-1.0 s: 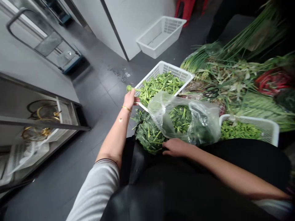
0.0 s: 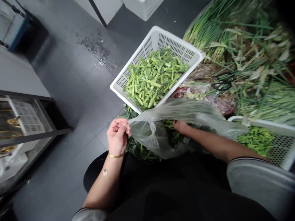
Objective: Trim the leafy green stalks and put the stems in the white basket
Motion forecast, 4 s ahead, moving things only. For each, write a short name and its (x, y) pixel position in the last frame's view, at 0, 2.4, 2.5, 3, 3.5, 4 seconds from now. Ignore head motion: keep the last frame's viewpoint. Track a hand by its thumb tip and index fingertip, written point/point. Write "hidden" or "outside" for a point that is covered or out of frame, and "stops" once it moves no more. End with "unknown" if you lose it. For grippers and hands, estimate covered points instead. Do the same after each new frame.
clear plastic bag of greens: (177, 128) (192, 149) stops
bunch of leafy green stalks: (171, 125) (76, 210) (98, 204) (92, 197) (76, 205) (81, 204)
left hand: (127, 123)/(126, 121) outside/(98, 203) outside/(107, 206) (112, 209)/(107, 196) (99, 216)/(94, 198) (95, 215)/(100, 198)
right hand: (172, 129)/(172, 126) outside/(125, 204) outside/(124, 196) (124, 206)/(124, 197) (130, 206)/(126, 187) outside/(120, 214)

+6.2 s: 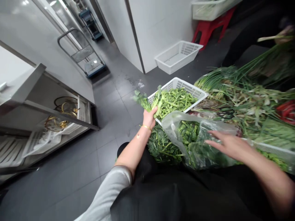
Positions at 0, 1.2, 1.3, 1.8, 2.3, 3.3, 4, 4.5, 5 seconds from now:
bunch of leafy green stalks: (149, 103) (136, 140) (137, 141) (137, 139) (135, 141) (147, 99) (141, 132) (144, 137) (146, 136)
left hand: (158, 106)/(153, 105) (146, 144)/(143, 140) (147, 146)/(145, 142) (147, 146)/(145, 143) (145, 145)/(144, 143) (156, 103)/(154, 104) (147, 133)/(147, 133) (151, 142)/(150, 140) (150, 141)/(151, 137)
right hand: (207, 141)/(208, 135) (149, 154)/(152, 147) (146, 142)/(153, 146) (146, 138)/(151, 143) unknown

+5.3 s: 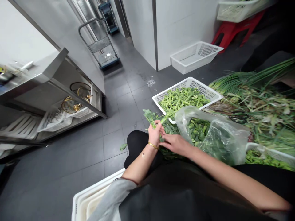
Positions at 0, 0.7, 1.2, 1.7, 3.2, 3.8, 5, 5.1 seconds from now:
bunch of leafy green stalks: (156, 120) (161, 123) (160, 123) (158, 124) (186, 65) (165, 116) (156, 125) (160, 127)
left hand: (163, 122)/(160, 121) (164, 125)/(168, 128) (169, 129)/(163, 127) (166, 128)/(163, 127) (193, 72)/(191, 73) (163, 113)/(166, 124) (158, 124)/(157, 126) (161, 126)/(160, 128)
right hand: (162, 142)/(165, 143) (169, 121)/(174, 128) (165, 121)/(172, 128) (166, 121)/(171, 128) unknown

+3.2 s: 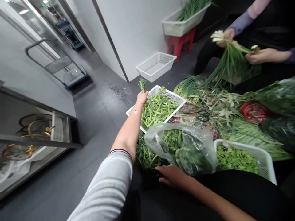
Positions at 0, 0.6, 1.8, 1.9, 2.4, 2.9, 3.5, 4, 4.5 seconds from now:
clear plastic bag of greens: (182, 147) (182, 147) (182, 147) (182, 147) (182, 147) (182, 147) (182, 147) (180, 145) (181, 138)
bunch of leafy green stalks: (142, 87) (131, 150) (122, 167) (126, 168) (133, 168) (131, 170) (150, 155) hidden hidden
left hand: (151, 93)/(150, 93) (129, 147)/(134, 159) (121, 168)/(123, 166) (126, 169)/(127, 168) (134, 171)/(134, 161) (127, 164)/(131, 167) (151, 176)/(148, 177) (156, 149)/(151, 143) (150, 133)/(151, 135)

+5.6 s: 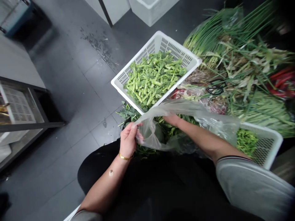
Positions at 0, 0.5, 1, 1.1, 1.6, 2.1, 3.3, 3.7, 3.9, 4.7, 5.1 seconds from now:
clear plastic bag of greens: (184, 126) (170, 115) (179, 126) (182, 130) (189, 145) stops
bunch of leafy green stalks: hidden hidden (163, 123) (168, 123) (152, 214) (105, 191) outside outside outside (66, 212) (73, 212)
left hand: (136, 125)/(142, 124) (131, 116)/(134, 118) (129, 119)/(136, 121) (129, 121)/(134, 119) outside/(160, 192) (132, 209)/(116, 179) outside/(111, 214) outside/(89, 216) outside/(90, 219) outside/(86, 204) outside/(91, 212)

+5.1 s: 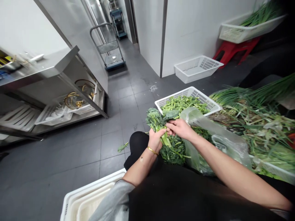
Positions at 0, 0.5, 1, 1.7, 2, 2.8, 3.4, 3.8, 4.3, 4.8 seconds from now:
bunch of leafy green stalks: (159, 125) (159, 127) (160, 125) (159, 125) (162, 127) (160, 125) (166, 125) (171, 126) (163, 128) (150, 126)
left hand: (167, 129)/(165, 128) (161, 131)/(164, 134) (165, 129)/(162, 129) (169, 132)/(163, 128) (171, 133)/(167, 131) (170, 131)/(164, 128) (171, 132)/(171, 130) (180, 141)/(171, 130) (171, 136)/(168, 133) (158, 127)/(156, 128)
right hand: (163, 125)/(166, 131) (166, 124)/(168, 125) (170, 133)/(176, 135) (167, 127)/(172, 133) (171, 129)/(172, 136) (171, 138)/(174, 140) (170, 129)/(173, 131) (169, 133)/(177, 142) (167, 130)/(176, 137) (164, 152)/(164, 153)

